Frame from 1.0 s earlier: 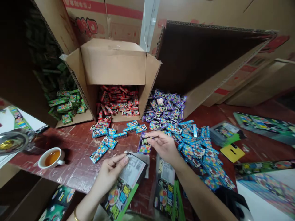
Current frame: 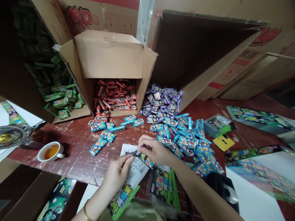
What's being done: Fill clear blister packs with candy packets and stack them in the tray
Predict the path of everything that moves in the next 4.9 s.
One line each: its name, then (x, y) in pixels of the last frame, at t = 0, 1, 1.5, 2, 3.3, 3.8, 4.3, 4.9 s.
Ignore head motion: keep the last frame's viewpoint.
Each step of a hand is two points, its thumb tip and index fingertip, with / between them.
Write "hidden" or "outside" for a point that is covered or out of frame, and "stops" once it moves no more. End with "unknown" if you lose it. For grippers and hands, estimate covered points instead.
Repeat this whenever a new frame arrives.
clear blister pack with green-black card: (128, 186) (103, 184) (104, 188) (67, 187) (115, 137) (114, 137) (115, 140) (121, 150)
purple candy packet: (146, 158) hidden hidden (71, 161) hidden hidden hidden hidden
blue candy packet: hidden (112, 129) (115, 141) (139, 135) (146, 151) (137, 151) (135, 156) hidden
left hand: (132, 158)/(135, 156) (101, 157)/(99, 147) (108, 158)/(100, 153) (81, 145)/(84, 142) (97, 130)/(100, 127) (98, 130)/(100, 125) (101, 130)/(101, 125) (113, 128)/(112, 126)
right hand: (138, 148)/(140, 152) (114, 127)/(107, 124) (118, 139)/(119, 129) (140, 134)/(140, 126) (150, 151)/(154, 144) (141, 147)/(144, 144) (140, 147)/(140, 146) (134, 159)/(140, 154)

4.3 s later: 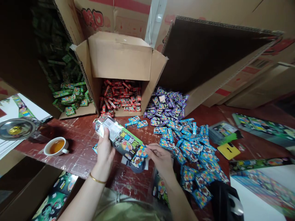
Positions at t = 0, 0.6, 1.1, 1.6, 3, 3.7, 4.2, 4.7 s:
clear blister pack with green-black card: (120, 139) (126, 149) (117, 161) (115, 165) (140, 207) (125, 185) (118, 173) (119, 186)
red candy packet: hidden hidden (129, 106) (133, 120) (150, 171) (156, 156) (147, 141) (124, 151)
left hand: (107, 128)/(107, 124) (119, 128)/(118, 125) (114, 149)/(107, 140) (117, 154)/(108, 148) (128, 220)/(126, 199) unknown
right hand: (146, 149)/(145, 148) (138, 160)/(145, 155) (132, 113)/(134, 109) (134, 122)/(135, 120) (155, 181)/(168, 166) (157, 159)/(170, 150) (151, 135)/(154, 132) (122, 149)/(118, 144)

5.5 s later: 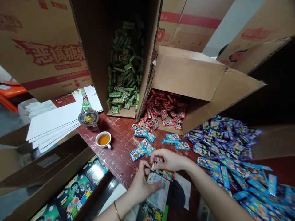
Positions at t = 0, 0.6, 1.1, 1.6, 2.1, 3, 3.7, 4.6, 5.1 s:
clear blister pack with green-black card: (155, 201) (147, 187) (142, 177) (159, 218) outside outside (149, 195) (151, 200) (151, 200)
green candy packet: (115, 110) (115, 107) (147, 138) (176, 174) (170, 183) hidden hidden hidden hidden
dark gray slotted plastic piece: (177, 196) (177, 196) (177, 196) (177, 196) (177, 196) hidden (176, 189) (203, 176) (206, 173)
white sticker sheet: (182, 187) (182, 187) (182, 187) (182, 187) (182, 187) (182, 187) (182, 187) (184, 184) (189, 195)
right hand: (152, 170)/(151, 164) (112, 113)/(116, 108) (149, 143)/(148, 139) (157, 175)/(153, 159) (162, 183)/(157, 176) (167, 187)/(164, 180) (173, 191)/(175, 175) (194, 178)/(195, 164) (195, 179)/(193, 177)

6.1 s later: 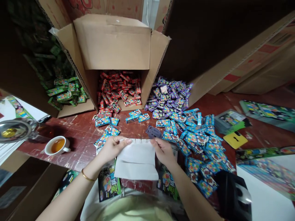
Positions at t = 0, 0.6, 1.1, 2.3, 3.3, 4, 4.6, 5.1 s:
clear blister pack with green-black card: (109, 178) (109, 178) (109, 178) (109, 178) (109, 178) (105, 178) (114, 195) (114, 194)
dark gray slotted plastic piece: (154, 133) (154, 133) (154, 133) (139, 153) (136, 154) stops
white sticker sheet: (137, 159) (136, 157) (136, 157) (139, 145) (134, 149) stops
left hand: (131, 141)/(129, 148) (130, 137)/(127, 145) (132, 138)/(131, 148) (130, 141)/(129, 142) (128, 140)/(130, 140) (105, 190)/(92, 177) (121, 161)/(119, 158) (125, 162)/(119, 157)
right hand: (152, 140)/(158, 149) (152, 139)/(153, 146) (151, 140)/(152, 148) (138, 160)/(135, 150) (153, 137)/(155, 127) (114, 161)/(121, 139) (131, 157)/(141, 137) (121, 155)/(121, 140)

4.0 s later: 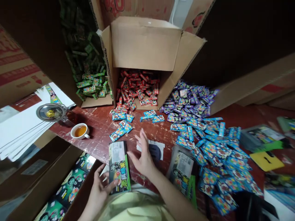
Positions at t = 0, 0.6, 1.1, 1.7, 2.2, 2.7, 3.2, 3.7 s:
clear blister pack with green-black card: (119, 167) (131, 182) (131, 181) (136, 177) (130, 155) (138, 181) stops
left hand: (119, 178)/(106, 164) (136, 154)/(134, 152) (140, 156)/(134, 151) (143, 182)/(139, 165) (124, 145)/(120, 137) (136, 157)/(131, 153) (136, 156)/(135, 154) (139, 155)/(139, 157)
right hand: (130, 153)/(138, 134) (147, 153)/(158, 135) (138, 149)/(138, 135) (140, 147)/(138, 140) (147, 165)/(152, 145) (146, 156)/(158, 147) (142, 154)/(149, 141) (145, 155)/(148, 145)

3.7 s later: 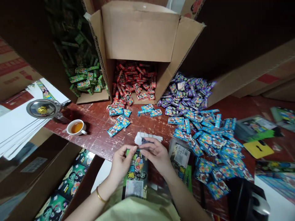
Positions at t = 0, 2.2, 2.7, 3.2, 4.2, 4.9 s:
clear blister pack with green-black card: (136, 174) outside outside outside hidden hidden
clear blister pack with green-black card: (179, 161) (179, 161) (179, 161) (179, 161) (191, 172) (177, 176)
right hand: (142, 149)/(145, 139) outside outside outside (188, 165)/(184, 167) (198, 157)/(194, 163)

